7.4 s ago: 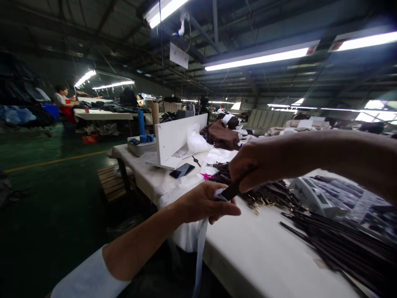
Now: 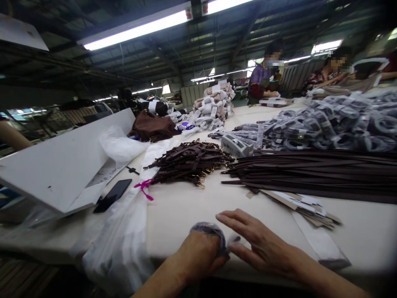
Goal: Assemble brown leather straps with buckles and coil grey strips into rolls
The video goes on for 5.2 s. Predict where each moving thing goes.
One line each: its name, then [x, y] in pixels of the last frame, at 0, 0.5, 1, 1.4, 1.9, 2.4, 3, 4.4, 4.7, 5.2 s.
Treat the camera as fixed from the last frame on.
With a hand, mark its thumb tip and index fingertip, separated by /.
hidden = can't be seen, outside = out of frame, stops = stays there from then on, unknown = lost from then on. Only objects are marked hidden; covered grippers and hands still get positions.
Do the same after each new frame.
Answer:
brown leather strap: [210, 233] [219, 218] [219, 212] [222, 220] [218, 219] [217, 220] [220, 216] [202, 210] [201, 214] [207, 216]
translucent grey plastic sleeve: [210, 233] [219, 218] [219, 212] [222, 220] [218, 219] [217, 220] [220, 216] [202, 210] [201, 214] [207, 216]
tan and white paper strip: hidden hidden hidden hidden hidden hidden hidden [223, 211] [218, 215] [216, 216]
left hand: [223, 256]/[221, 246] [230, 239]/[231, 227] unknown
right hand: [227, 253]/[212, 224] [234, 238]/[219, 217] [236, 232]/[231, 230] [236, 228]/[228, 230] [232, 226]/[225, 229] [230, 226]/[229, 230] [239, 225]/[229, 218] [247, 222]/[234, 215] [240, 229]/[226, 224] [234, 228]/[224, 224]

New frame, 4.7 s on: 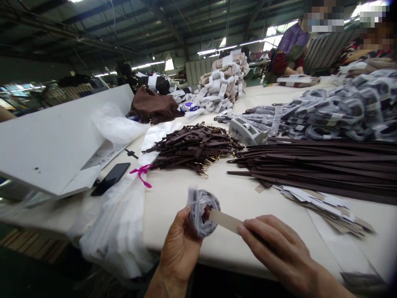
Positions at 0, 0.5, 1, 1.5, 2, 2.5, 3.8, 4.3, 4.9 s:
brown leather strap: [203, 213] [210, 217] [223, 224] [226, 223] [221, 220] [219, 218] [216, 219] stops
translucent grey plastic sleeve: [203, 213] [210, 217] [223, 224] [226, 223] [221, 220] [219, 218] [216, 219] stops
tan and white paper strip: [226, 221] [224, 222] [233, 223] [213, 213] [232, 238] [229, 230] [226, 233] [226, 228] [230, 232]
left hand: [191, 207]/[195, 199] [196, 209]/[200, 199] [215, 220]/[217, 215] [226, 228]/[230, 228] [231, 241]/[234, 234] [223, 240]/[226, 223] [226, 238]/[227, 231] [223, 233]/[226, 230] [222, 233]/[230, 235]
right hand: [256, 245]/[237, 234] [248, 242]/[233, 234] [249, 244]/[233, 231] [247, 248]/[231, 236] [242, 248]/[234, 247] [234, 232]/[235, 238] [229, 233]/[227, 236] [231, 230]/[230, 234] [236, 230]/[230, 232]

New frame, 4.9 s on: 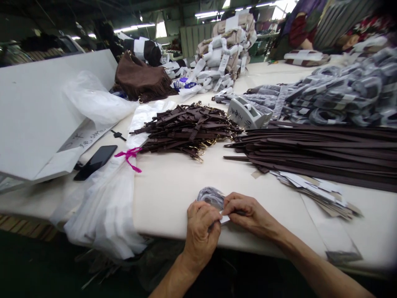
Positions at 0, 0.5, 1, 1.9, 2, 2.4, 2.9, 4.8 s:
left hand: [216, 220]/[224, 222] [220, 225]/[228, 223] [222, 225]/[226, 224] [221, 219]/[224, 214] [221, 218]/[224, 216] [224, 214]/[223, 218] [218, 215]/[223, 214] unknown
right hand: [230, 216]/[224, 219] [228, 222]/[225, 218] [234, 223]/[220, 215] [230, 217]/[224, 214] [230, 217]/[224, 214] [229, 217]/[223, 214] [230, 214]/[224, 214] [264, 121]/[257, 120]

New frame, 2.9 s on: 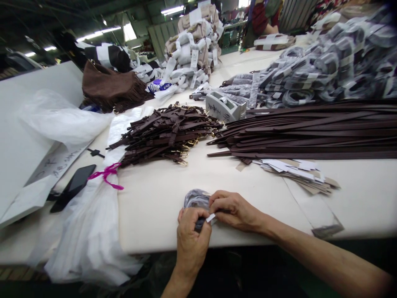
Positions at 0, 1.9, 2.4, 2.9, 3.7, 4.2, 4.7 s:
brown leather strap: [198, 206] hidden hidden [196, 204] [195, 209] [198, 211] [192, 231]
translucent grey plastic sleeve: [198, 206] hidden hidden [196, 204] [195, 209] [198, 211] [192, 231]
tan and white paper strip: [210, 218] hidden hidden [206, 213] [207, 218] [211, 222] [190, 227]
piece of clear tape: hidden hidden [241, 102] [226, 162] [208, 222] [213, 225] hidden
right hand: [217, 216]/[210, 219] [233, 116]/[228, 116] [236, 95]/[237, 97] [221, 145]/[227, 152] [203, 225]/[214, 232] [210, 228]/[222, 219] [195, 233]/[205, 205]

